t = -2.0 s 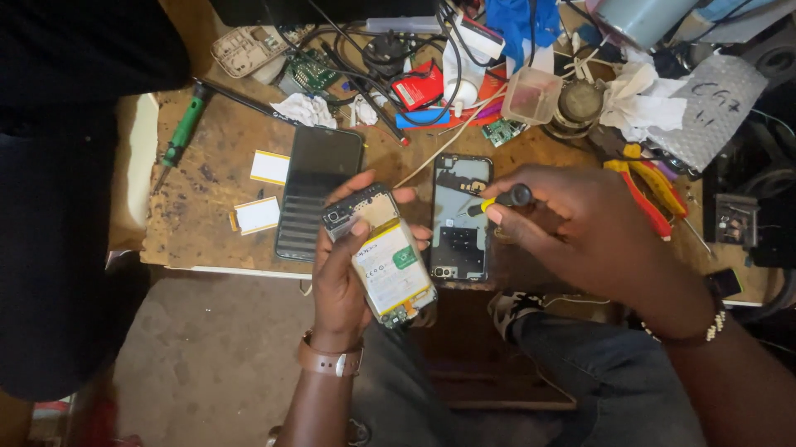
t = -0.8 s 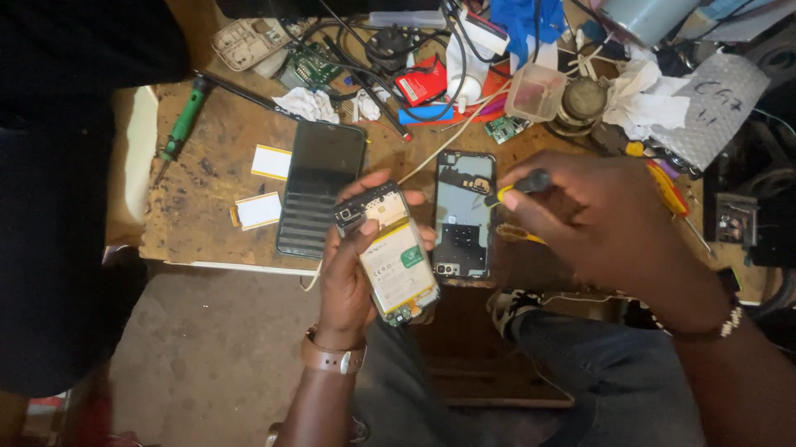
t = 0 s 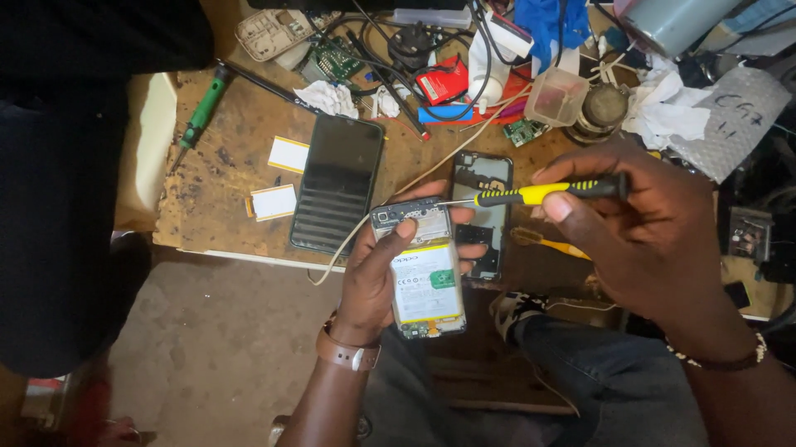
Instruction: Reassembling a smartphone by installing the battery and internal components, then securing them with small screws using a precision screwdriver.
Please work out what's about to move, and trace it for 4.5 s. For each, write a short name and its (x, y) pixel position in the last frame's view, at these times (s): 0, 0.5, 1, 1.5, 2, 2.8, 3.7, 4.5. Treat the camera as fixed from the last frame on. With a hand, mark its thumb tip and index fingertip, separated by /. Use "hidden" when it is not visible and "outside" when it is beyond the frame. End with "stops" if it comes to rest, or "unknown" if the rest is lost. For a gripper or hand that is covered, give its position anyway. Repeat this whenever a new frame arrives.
yellow and black precision screwdriver: (532, 194) (530, 192) (517, 206) (500, 209) (499, 213) (494, 208) (507, 201) (500, 213)
left hand: (408, 227)/(440, 188) (409, 228)/(440, 188) (415, 225)/(436, 185) (421, 222)/(441, 183) (418, 218)/(435, 184) (418, 218)/(431, 182) (426, 221)/(437, 184) (413, 215)/(425, 179)
right hand: (553, 199)/(546, 179) (548, 198)/(544, 178) (524, 214)/(524, 195) (483, 221)/(483, 182) (492, 236)/(472, 184) (468, 228)/(466, 182) (472, 205)/(492, 198) (493, 227)/(484, 218)

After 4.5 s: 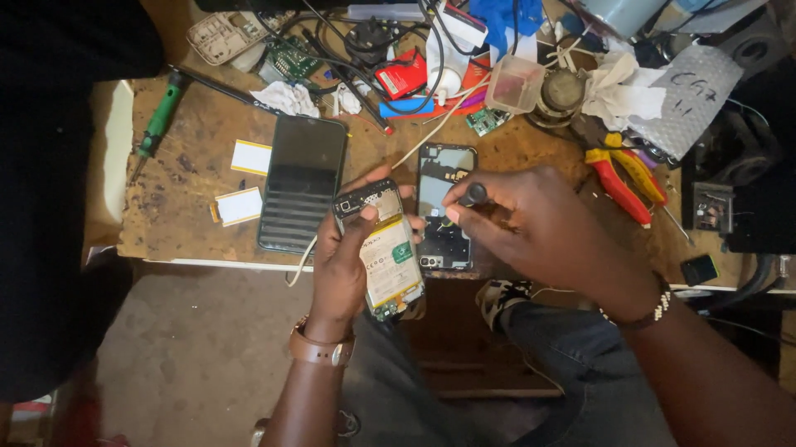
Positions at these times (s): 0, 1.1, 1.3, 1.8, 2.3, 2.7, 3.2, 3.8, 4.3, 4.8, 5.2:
opened smartphone with exposed battery: (382, 250) (410, 275) (410, 277) (410, 275) (409, 275) (408, 273) (392, 264) (398, 264) (401, 263) (397, 268) (391, 268)
yellow and black precision screwdriver: (460, 202) (461, 186) (459, 186) (458, 185) (458, 187) (454, 190) (425, 238) (408, 234) (414, 229) (408, 230) (441, 207)
left hand: (375, 210)/(387, 174) (369, 212)/(422, 200) (370, 211)/(432, 199) (369, 213)/(422, 199) (370, 212)/(419, 201) (368, 210)/(420, 199) (354, 210)/(408, 185) (359, 206)/(400, 189) (372, 220)/(388, 195) (358, 206)/(404, 193) (352, 207)/(403, 207)
right hand: (454, 216)/(446, 209) (476, 181)/(454, 178) (472, 181)/(452, 180) (471, 182)/(453, 178) (469, 184)/(453, 181) (465, 190)/(452, 187) (408, 252)/(440, 229) (389, 242)/(374, 196) (391, 238)/(366, 199) (380, 245)/(362, 196) (378, 234)/(376, 204)

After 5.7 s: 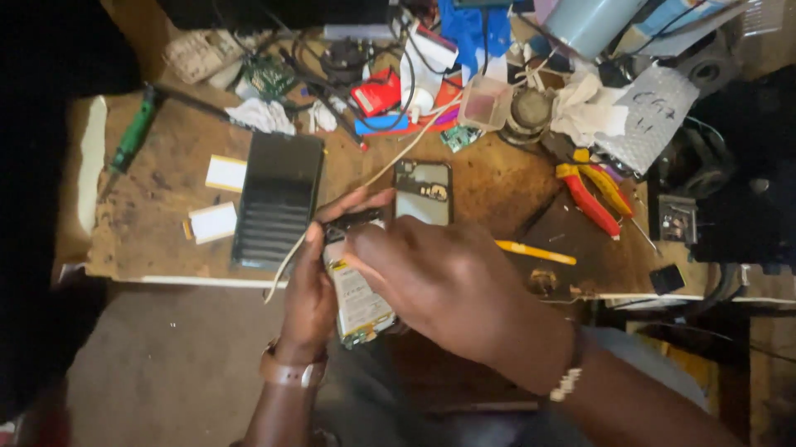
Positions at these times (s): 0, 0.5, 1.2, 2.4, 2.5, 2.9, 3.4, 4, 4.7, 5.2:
opened smartphone with exposed battery: (354, 281) (341, 257) (345, 264) (358, 279) (359, 278) (360, 279) (360, 277) stops
yellow and black precision screwdriver: (441, 198) (468, 180) (447, 186) (462, 172) (463, 171) (452, 181) (456, 179) (460, 178) (454, 180) (447, 217)
left hand: (313, 225)/(363, 193) (274, 218)/(314, 162) (282, 219)/(346, 174) (272, 213)/(396, 200) (274, 213)/(397, 200) (277, 214)/(397, 197) (278, 214)/(396, 198) (277, 213)/(396, 201) (277, 213)/(394, 195) (297, 217)/(376, 178)
right hand: (357, 250)/(367, 240) (466, 174)/(462, 187) (445, 178)/(446, 190) (477, 164)/(462, 163) (476, 166)/(462, 166) (459, 175)/(451, 173) (462, 176)/(457, 175) (459, 179)/(461, 179) (458, 178)/(455, 176) (455, 222)/(452, 205)

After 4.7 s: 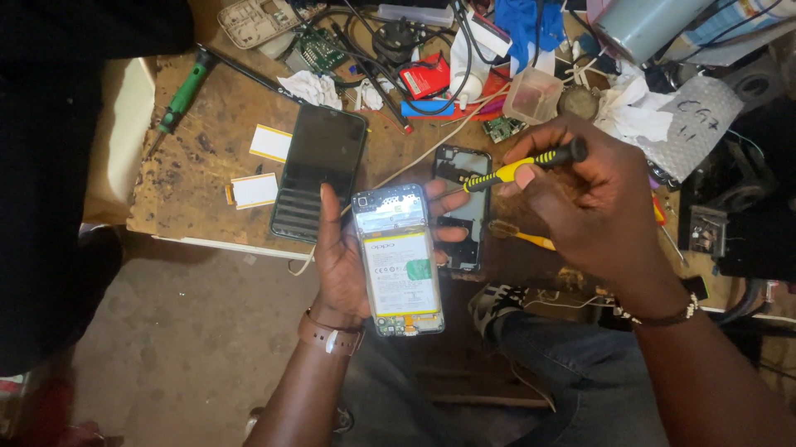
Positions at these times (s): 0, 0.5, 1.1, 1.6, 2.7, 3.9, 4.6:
yellow and black precision screwdriver: (510, 171) (500, 207) (483, 209) (475, 230) stops
left hand: (325, 189)/(440, 183) (347, 195)/(423, 164) (345, 197)/(422, 163) (351, 197)/(419, 165) stops
right hand: (514, 169)/(511, 167) (508, 212)/(506, 196) (484, 216)/(481, 199) (472, 236)/(481, 230) (473, 236)/(432, 202) (447, 243)/(425, 197) (472, 242)/(426, 199)

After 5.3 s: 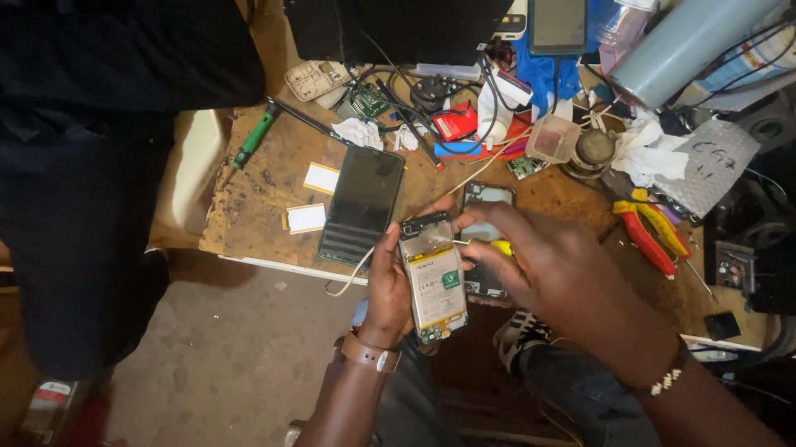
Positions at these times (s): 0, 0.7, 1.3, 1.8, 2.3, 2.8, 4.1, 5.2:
opened smartphone with exposed battery: (433, 277) (432, 277) (430, 270) (429, 269) (427, 267) (429, 269) (446, 287) (442, 285)
yellow and black precision screwdriver: (501, 247) (507, 240) (532, 220) (522, 220) (512, 227) (510, 227) (503, 223) (538, 225)
left hand: (396, 226)/(448, 203) (394, 226)/(449, 201) (383, 224)/(436, 192) (384, 225)/(436, 194) (379, 225)/(430, 190) (381, 224)/(433, 192) (408, 230)/(475, 216) (400, 231)/(469, 212)
right hand: (470, 254)/(464, 222) (479, 244)/(473, 216) (536, 226)/(525, 224) (522, 227)/(513, 224) (517, 230)/(507, 228) (512, 232)/(505, 233) (509, 227)/(493, 221) (539, 224)/(531, 222)

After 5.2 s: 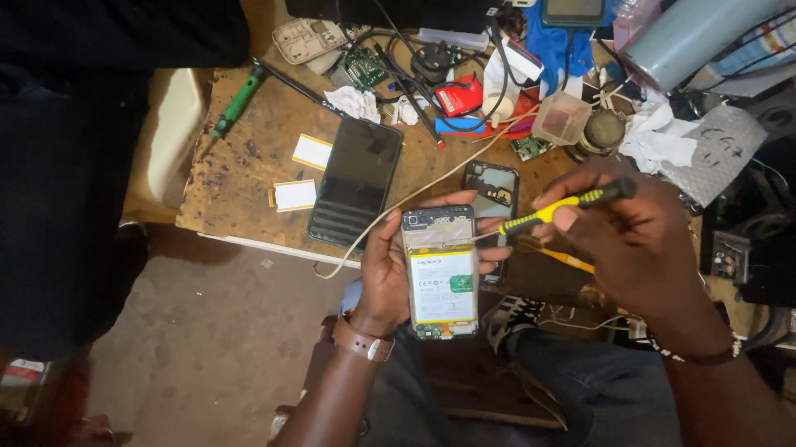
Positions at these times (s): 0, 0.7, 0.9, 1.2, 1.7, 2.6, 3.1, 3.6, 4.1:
yellow and black precision screwdriver: (550, 212) (520, 220) (520, 220) (521, 223) (521, 225) (519, 230) (505, 255) (457, 240) (471, 246)
left hand: (399, 215)/(472, 196) (401, 212)/(471, 196) (400, 212)/(470, 196) (401, 212)/(470, 196) (402, 212)/(472, 195) (401, 211)/(468, 194) (399, 209)/(466, 191) (435, 244)/(442, 214) (446, 230)/(453, 193)
right hand: (551, 211)/(541, 209) (524, 222)/(508, 218) (522, 225)/(508, 217) (525, 227)/(510, 222) (526, 231)/(509, 223) (522, 235)/(504, 227) (503, 268)/(483, 249) (459, 261)/(453, 222) (472, 261)/(456, 221)

